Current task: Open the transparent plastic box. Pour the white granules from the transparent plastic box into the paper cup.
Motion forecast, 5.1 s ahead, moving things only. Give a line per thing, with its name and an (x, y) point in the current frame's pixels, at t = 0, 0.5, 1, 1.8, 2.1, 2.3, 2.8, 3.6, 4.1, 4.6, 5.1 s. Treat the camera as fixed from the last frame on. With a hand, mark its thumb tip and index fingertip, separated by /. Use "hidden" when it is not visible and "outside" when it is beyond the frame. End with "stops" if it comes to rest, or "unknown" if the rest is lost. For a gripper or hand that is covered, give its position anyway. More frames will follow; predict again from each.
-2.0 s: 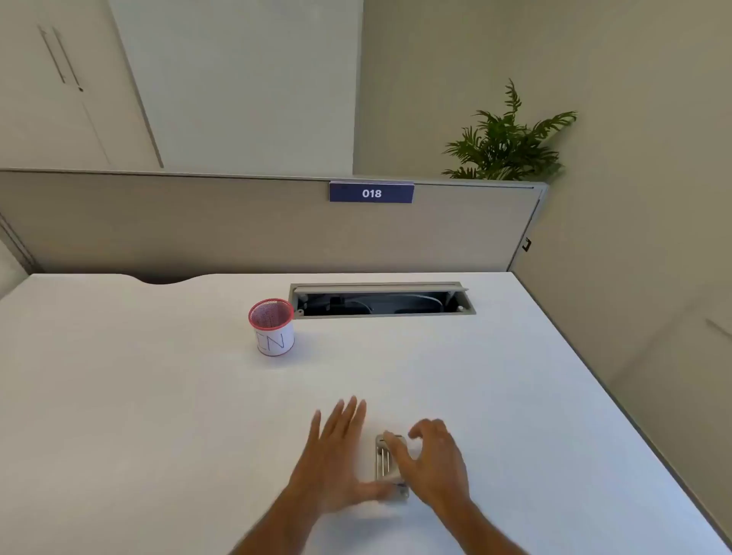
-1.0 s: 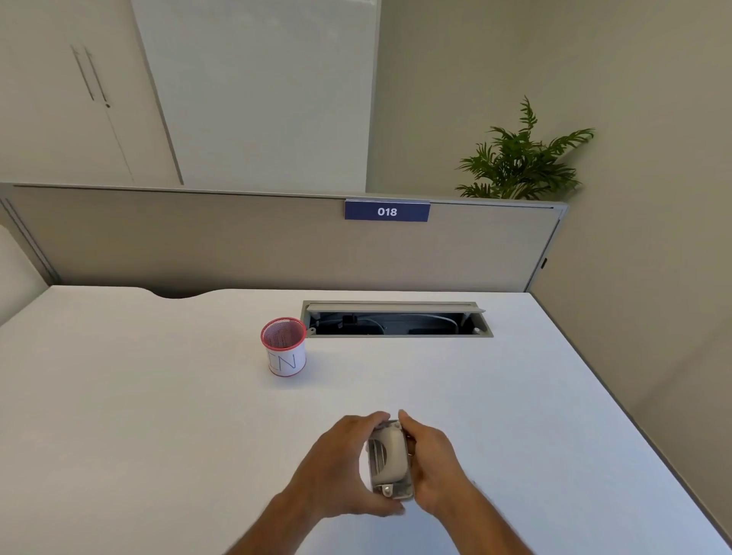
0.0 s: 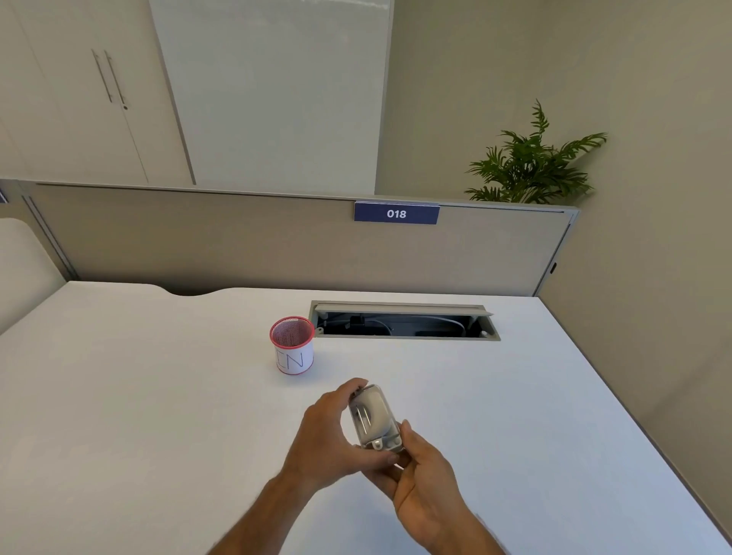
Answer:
grey metal hole punch: (375, 419) (378, 418) (384, 420) (384, 423) (391, 412) (386, 417) (373, 432) (404, 436) (413, 476) (408, 472) (408, 472)
transparent plastic box tray: hidden hidden hidden hidden hidden hidden hidden (350, 439) (353, 444) (335, 425) (289, 359)
left hand: (401, 458)/(369, 380) (401, 454)/(369, 379) (403, 455)/(370, 375) (353, 395)/(375, 400) (366, 413)/(386, 413) (347, 396)/(379, 398) (343, 404)/(382, 405) (315, 404)/(359, 411) (327, 417)/(362, 418) (315, 405)/(346, 401) (269, 344)/(291, 343)
right hand: (401, 428)/(376, 435) (402, 429)/(378, 431) (382, 415)/(390, 425) (383, 412)/(380, 414) (391, 401)/(384, 401) (384, 406)/(378, 404) (369, 420)/(365, 417) (401, 427)/(409, 431) (403, 462)/(410, 478) (406, 454)/(424, 457) (319, 427)/(348, 391)

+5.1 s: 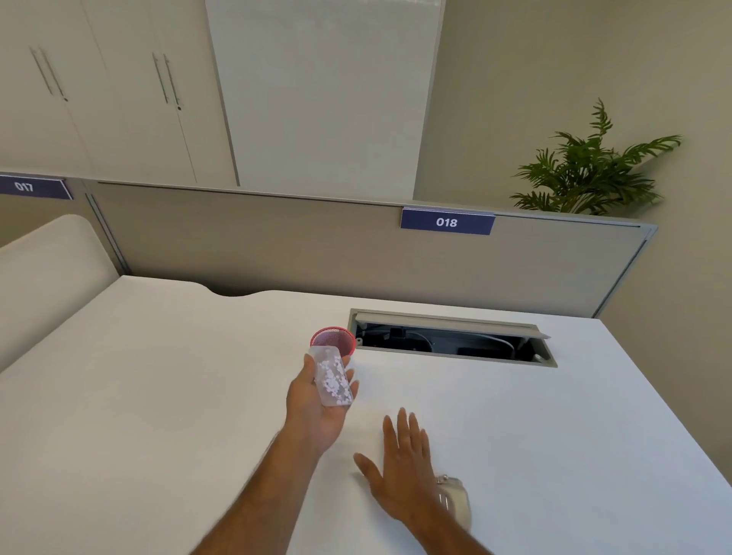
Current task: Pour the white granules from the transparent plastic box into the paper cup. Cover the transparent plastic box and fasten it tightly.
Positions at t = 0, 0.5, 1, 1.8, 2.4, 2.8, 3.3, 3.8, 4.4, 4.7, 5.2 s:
grey metal hole punch: (454, 503) (454, 503) (454, 503) (454, 503) (454, 503) (454, 503) (454, 503) (447, 512) (424, 513) stops
transparent plastic box tray: (331, 375) (310, 328) (314, 326) (342, 329) (333, 326) (334, 352) (363, 444) (388, 502) (402, 516) (402, 519) hidden
left hand: (311, 358)/(332, 357) (296, 309)/(305, 304) (301, 313)/(307, 299) (345, 333)/(343, 312) (336, 326)/(335, 307) (324, 339)/(330, 323) (335, 410)/(366, 410) (354, 450)/(392, 466) (383, 460)/(425, 476) (387, 461)/(427, 478) (400, 474)/(429, 479)
right hand: (359, 451)/(389, 412) (358, 460)/(387, 442) (357, 461)/(387, 437) (356, 462)/(387, 435) (357, 458)/(387, 438) (358, 455)/(387, 420) (446, 479)/(475, 472) (448, 513)/(457, 530) (430, 510)/(434, 525) (426, 509)/(427, 522) (422, 505)/(429, 521)

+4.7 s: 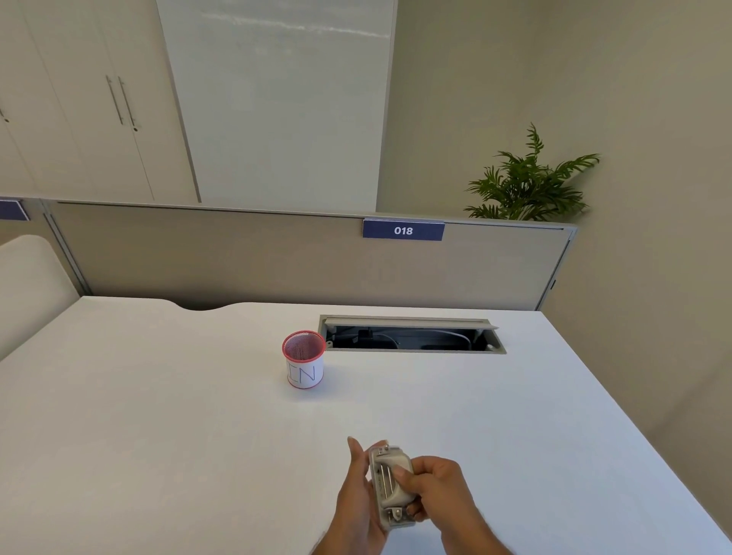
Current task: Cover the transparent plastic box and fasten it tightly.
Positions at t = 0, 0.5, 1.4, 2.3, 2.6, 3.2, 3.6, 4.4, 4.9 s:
grey metal hole punch: (393, 488) (392, 484) (394, 494) (405, 496) (388, 475) (385, 467) (392, 477) (392, 491) (395, 501)
left hand: (358, 438)/(395, 451) (371, 450)/(397, 453) (381, 474)/(401, 464) (385, 484)/(406, 467) (371, 469)/(388, 462) (384, 483)/(382, 453) (384, 500)/(388, 459) (387, 503)/(389, 472) (372, 499)/(348, 483)
right hand: (394, 475)/(396, 486) (391, 473)/(397, 484) (402, 461)/(394, 471) (409, 452)/(406, 469) (400, 472)/(396, 489) (402, 488)/(395, 491) (405, 449)/(388, 468) (395, 478)/(402, 491) (401, 490)/(404, 501)

